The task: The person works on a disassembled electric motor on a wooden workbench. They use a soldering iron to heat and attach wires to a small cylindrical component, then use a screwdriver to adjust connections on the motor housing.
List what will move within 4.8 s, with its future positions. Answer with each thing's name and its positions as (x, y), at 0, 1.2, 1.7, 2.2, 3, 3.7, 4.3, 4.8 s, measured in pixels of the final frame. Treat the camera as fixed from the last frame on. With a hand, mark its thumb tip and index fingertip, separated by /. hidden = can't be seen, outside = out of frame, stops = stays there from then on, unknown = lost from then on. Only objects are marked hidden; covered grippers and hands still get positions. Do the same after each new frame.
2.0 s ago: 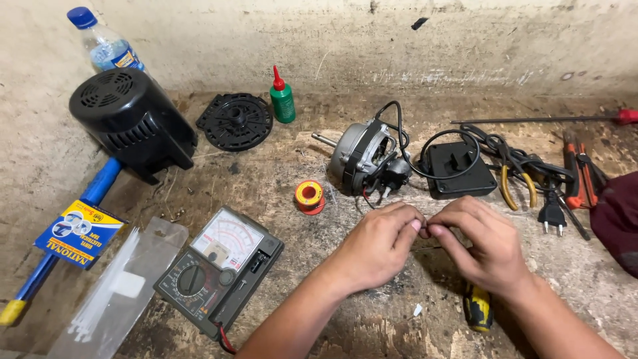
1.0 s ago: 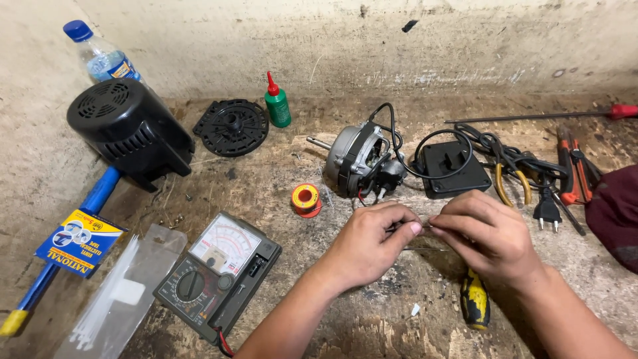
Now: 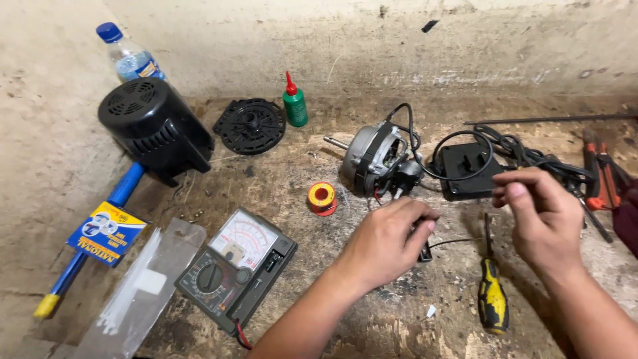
orange solder spool with yellow label: (322, 198) (321, 200) (300, 162) (385, 191) (440, 234) (421, 220) (420, 225) (419, 246)
orange-handled soldering iron: hidden outside outside outside (488, 195) (587, 196) (578, 198) (610, 161)
left hand: (434, 225)/(434, 217) (344, 219)/(319, 197) (315, 158)/(296, 146) (403, 206)/(387, 174) (462, 259)/(450, 214) (431, 233)/(421, 198) (431, 238)/(417, 203) (435, 271)/(426, 224)
right hand: (511, 185)/(498, 181) outside outside outside (483, 242)/(498, 224) outside/(614, 187) (631, 175)/(602, 187) outside

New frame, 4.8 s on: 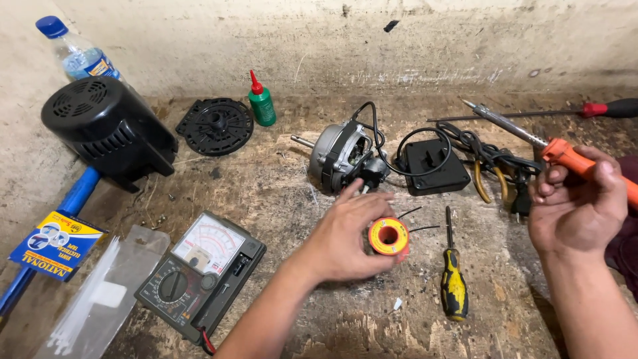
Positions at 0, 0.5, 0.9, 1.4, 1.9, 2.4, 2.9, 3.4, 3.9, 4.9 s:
orange solder spool with yellow label: (389, 238) (398, 259) (401, 252) (386, 247) (387, 251) (395, 280) (408, 256) (347, 202) stops
orange-handled soldering iron: (558, 152) (555, 152) (559, 151) (563, 147) (562, 147) (553, 141) (547, 152) (510, 178) (493, 194) (491, 196)
small black capacitor with two wire leads: (410, 228) (405, 227) (401, 223) (397, 218) (394, 223) (391, 241) (392, 239) stops
left hand: (403, 262)/(394, 217) (399, 287)/(402, 247) (418, 272)/(402, 252) (396, 271)/(389, 241) (396, 274)/(386, 249) (402, 303)/(394, 279) (421, 285)/(410, 252) (357, 220)/(344, 188) (350, 225)/(340, 181) (351, 223)/(342, 180)
right hand: (599, 167)/(584, 156) (602, 166)/(583, 156) (599, 164)/(585, 154) (603, 171)/(588, 152) (599, 173)/(590, 153) (572, 170)/(576, 146) (596, 181)/(573, 160) (540, 191)/(531, 177) (528, 194)/(512, 191) (526, 193)/(509, 192)

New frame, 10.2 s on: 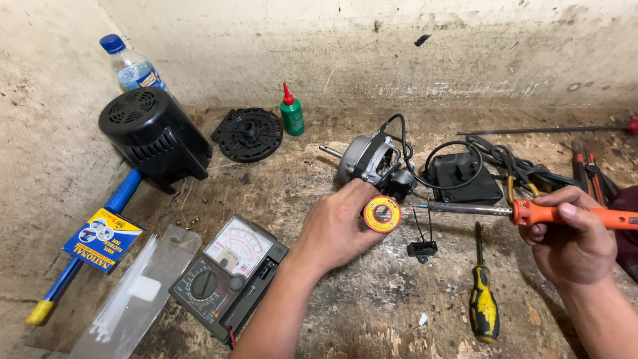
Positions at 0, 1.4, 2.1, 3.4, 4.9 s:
orange solder spool with yellow label: (383, 214) (383, 210) (387, 204) (409, 226) (398, 208)
orange-handled soldering iron: (522, 212) (520, 210) (553, 202) (634, 190) (545, 201)
left hand: (389, 233)/(378, 195) (390, 227)/(377, 190) (396, 222)/(383, 185) (425, 236)/(403, 207) (407, 211)/(392, 188)
right hand: (563, 210)/(547, 207) (559, 211)/(545, 206) (597, 203)/(578, 204) (591, 255)/(616, 215) (606, 196)/(571, 194)

